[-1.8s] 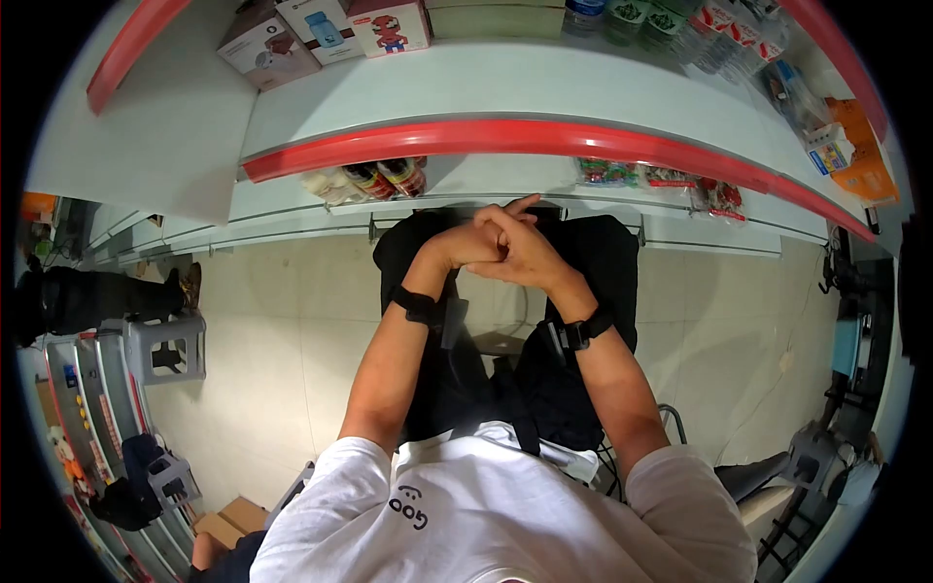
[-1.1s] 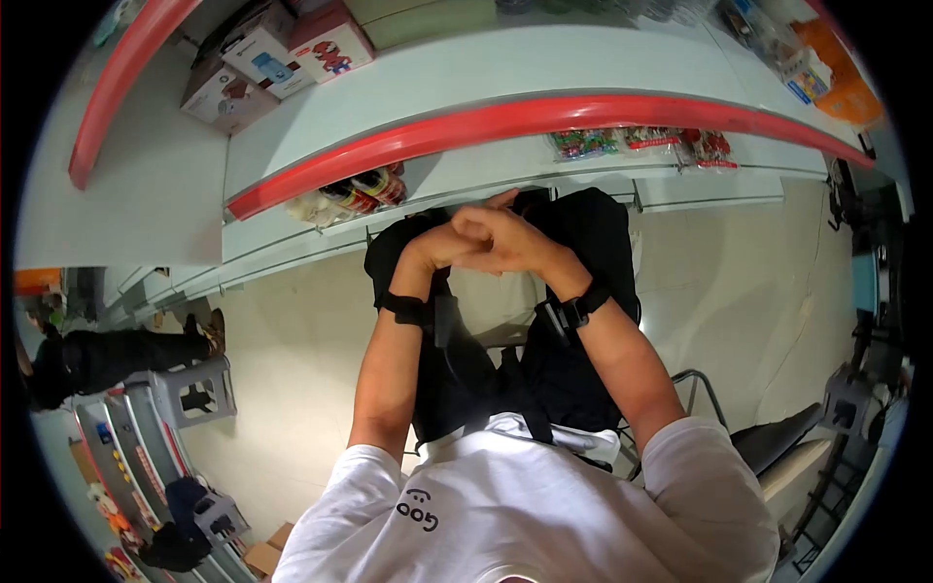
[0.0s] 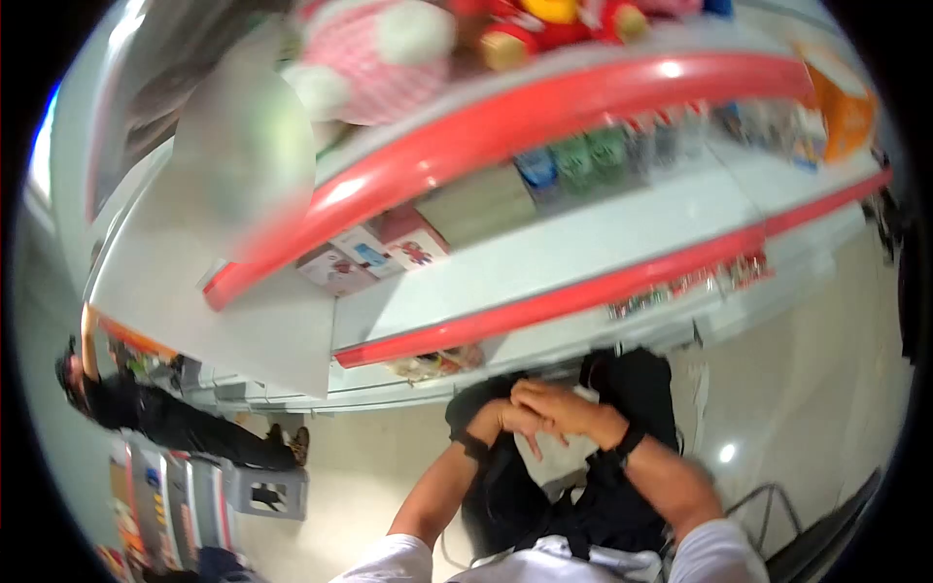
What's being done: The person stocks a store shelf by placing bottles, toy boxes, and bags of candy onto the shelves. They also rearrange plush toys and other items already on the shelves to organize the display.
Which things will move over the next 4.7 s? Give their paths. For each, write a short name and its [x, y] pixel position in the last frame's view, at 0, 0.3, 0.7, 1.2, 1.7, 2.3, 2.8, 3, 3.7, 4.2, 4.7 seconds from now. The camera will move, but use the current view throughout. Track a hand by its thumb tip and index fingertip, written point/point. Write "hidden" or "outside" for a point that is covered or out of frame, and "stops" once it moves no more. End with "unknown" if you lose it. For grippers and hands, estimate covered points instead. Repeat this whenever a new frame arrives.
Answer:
right hand: [536, 413]/[522, 401] [524, 418]/[520, 401] [518, 423]/[509, 402] [525, 425]/[519, 405] [525, 422]/[523, 407] [528, 421]/[523, 406] [527, 420]/[522, 405] [514, 420]/[504, 403] [524, 419]/[516, 404] stops

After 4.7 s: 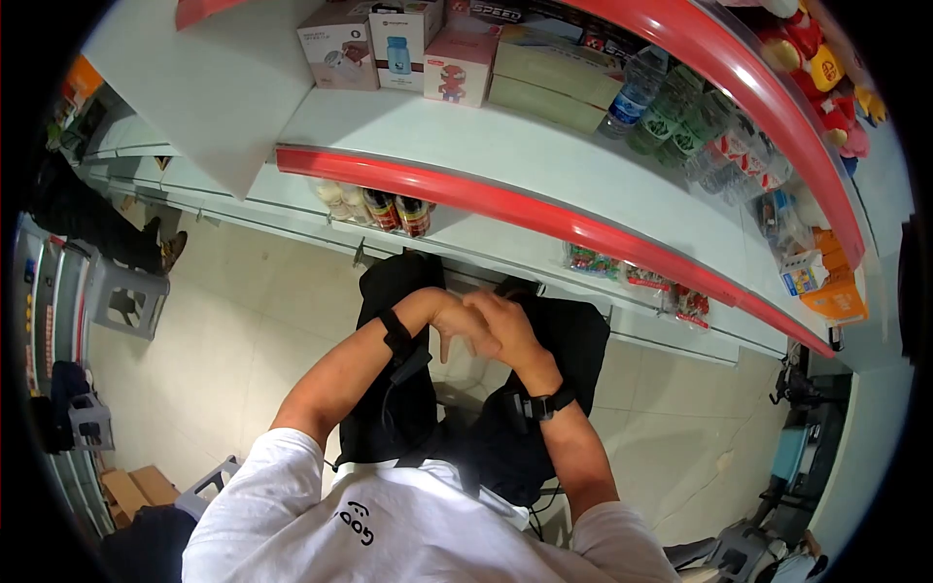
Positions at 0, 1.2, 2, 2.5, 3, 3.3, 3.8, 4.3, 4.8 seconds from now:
pair of red-label water bottles: [746, 172] [746, 172] [746, 172] [745, 167] [744, 212] [754, 268] [674, 387] [500, 303] [482, 253]
left hand: [498, 346]/[498, 340] [495, 347]/[508, 352] [497, 343]/[519, 289] [477, 347]/[497, 305] [472, 341]/[490, 295] [484, 341]/[498, 296] [490, 333]/[504, 296] [467, 273]/[478, 257] [474, 302]/[477, 282]
right hand: [472, 325]/[469, 300] [478, 326]/[475, 305] [782, 131]/[781, 134] [776, 163]/[773, 126] [800, 213]/[801, 206] [826, 272]/[820, 258] [759, 360]/[762, 330] [544, 269]/[546, 258] [515, 225]/[518, 209]

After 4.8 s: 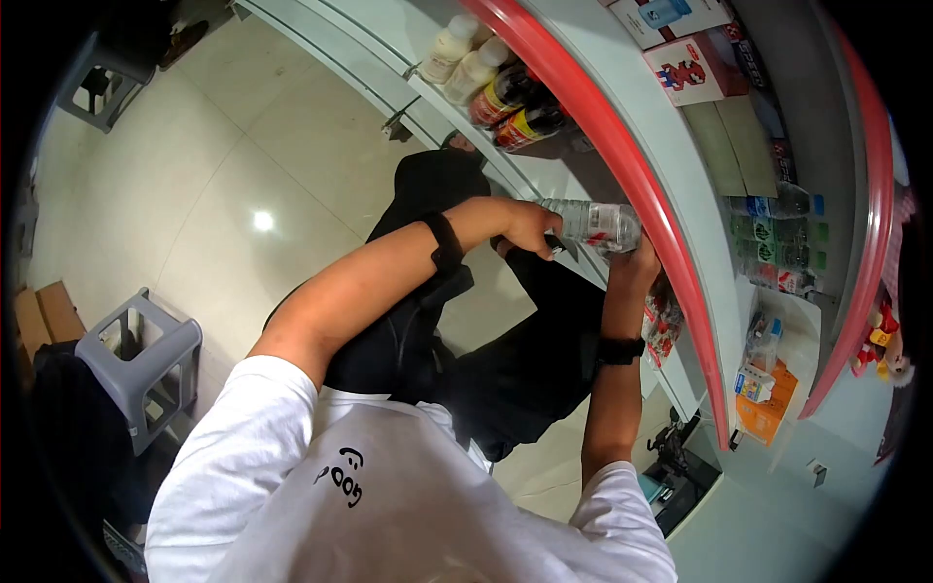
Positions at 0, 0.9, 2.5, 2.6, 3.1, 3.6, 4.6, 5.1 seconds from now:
pair of red-label water bottles: [590, 224] [580, 193] hidden hidden hidden hidden hidden [578, 158]
red-label water bottle: [778, 277] [778, 277] [778, 277] [778, 277] [778, 277] [778, 277] [768, 275] [762, 326]
left hand: [548, 259]/[551, 237] [591, 221]/[595, 169] [617, 163]/[612, 168] [620, 159]/[617, 166] [602, 146]/[604, 149] [612, 137]/[614, 131] [596, 206]/[600, 202] [581, 226]/[587, 198]
right hand: [633, 222]/[641, 209] [613, 181]/[628, 179] [609, 167]/[618, 158] [613, 167]/[623, 159] [624, 186]/[637, 180] [626, 179]/[638, 172] [796, 263]/[815, 264] [767, 330]/[788, 351]

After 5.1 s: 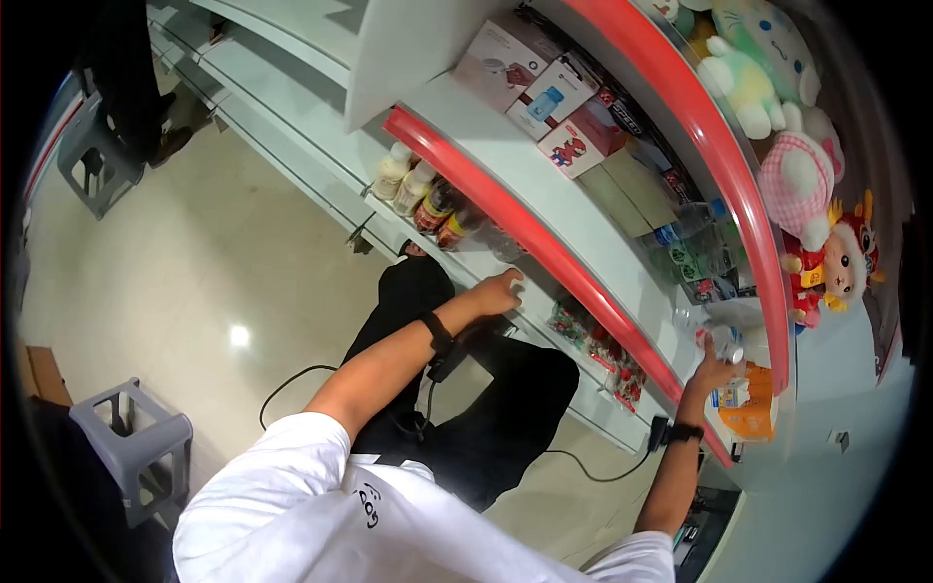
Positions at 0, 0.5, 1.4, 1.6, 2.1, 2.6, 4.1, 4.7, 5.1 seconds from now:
red-label water bottle: [706, 332] [566, 371] [490, 245] [479, 243] [491, 245] stops
green-label water bottle: [697, 268] [697, 268] [697, 268] [697, 268] [697, 268] [697, 268] [699, 274] [691, 324] [512, 338]
left hand: [516, 297]/[518, 274] [505, 277]/[499, 251] [483, 296]/[480, 260] [486, 293]/[480, 252] [493, 289]/[493, 244] [504, 336]/[505, 311] [490, 332]/[489, 306] [491, 324]/[490, 291] [482, 317]/[476, 283]
right hand: [709, 333]/[738, 342] [558, 388]/[596, 351] [496, 237]/[512, 226] [487, 228]/[506, 217] [493, 290]/[493, 276] [721, 291]/[723, 285] [711, 251]/[727, 253] [695, 339]/[723, 330] [509, 358]/[522, 319]

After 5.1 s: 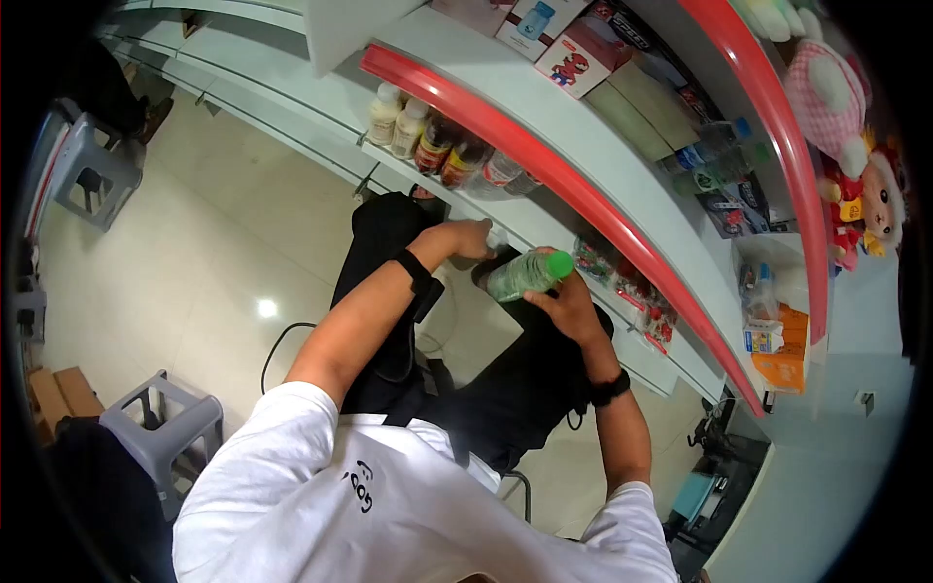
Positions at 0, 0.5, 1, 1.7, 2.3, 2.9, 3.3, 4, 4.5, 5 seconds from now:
green-label water bottle: [525, 275] [530, 206] [514, 197] stops
green-label water bottle: [711, 175] [711, 175] [711, 175] [711, 175] [711, 175] [711, 175] [711, 175] [706, 179] [718, 206] [576, 303]
left hand: [494, 256]/[486, 220] [501, 256]/[497, 221] [511, 254]/[508, 213] [512, 251]/[521, 206] [519, 242]/[530, 209] [523, 247]/[530, 212] [515, 250]/[519, 218] [516, 270]/[516, 242] [512, 266]/[509, 243] [505, 237]/[499, 202]
right hand: [524, 298]/[535, 253] [532, 208]/[536, 193] [522, 194]/[531, 180] [519, 197]/[530, 181] [519, 195]/[529, 179] [518, 204]/[526, 189] [528, 250]/[535, 230] [719, 158]/[742, 153] [720, 203]/[742, 207] [570, 322]/[605, 286]

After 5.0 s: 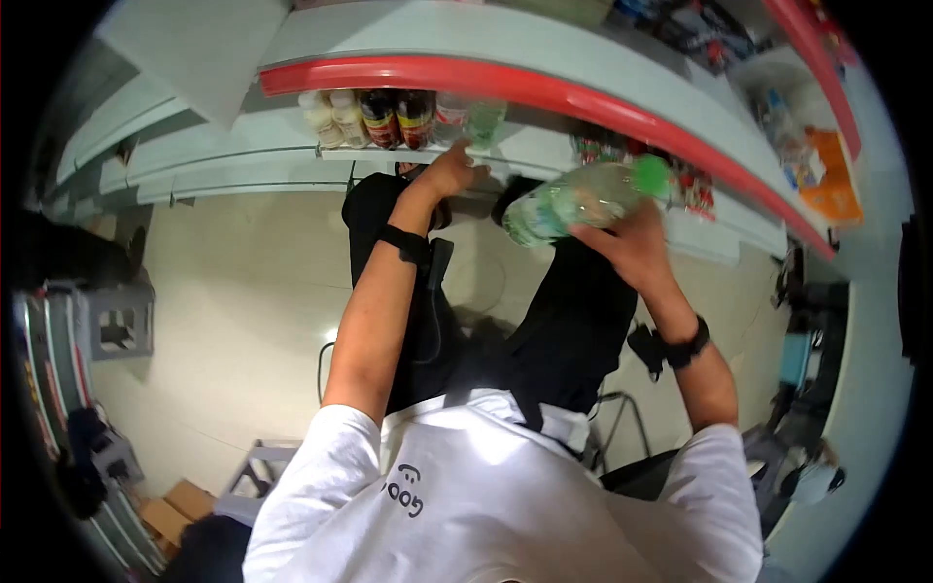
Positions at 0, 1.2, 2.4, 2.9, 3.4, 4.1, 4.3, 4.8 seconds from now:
green-label water bottle: [580, 201] [495, 113] hidden hidden hidden hidden hidden hidden
blue-label water bottle: [636, 9] [636, 9] [636, 9] [636, 9] [638, 1] [673, 70] [607, 182] [543, 135]
left hand: [488, 168]/[468, 139] [497, 190]/[484, 175] [413, 192]/[408, 166] [515, 206]/[521, 181] [554, 250]/[550, 233] [540, 249]/[536, 238] [540, 245]/[532, 229] [518, 253]/[513, 228]
right hand: [580, 224]/[600, 170] [522, 92]/[521, 89] [532, 77]/[531, 75] [569, 177]/[570, 167] outside [708, 78]/[719, 58] [637, 168]/[641, 137] [552, 127]/[558, 118]

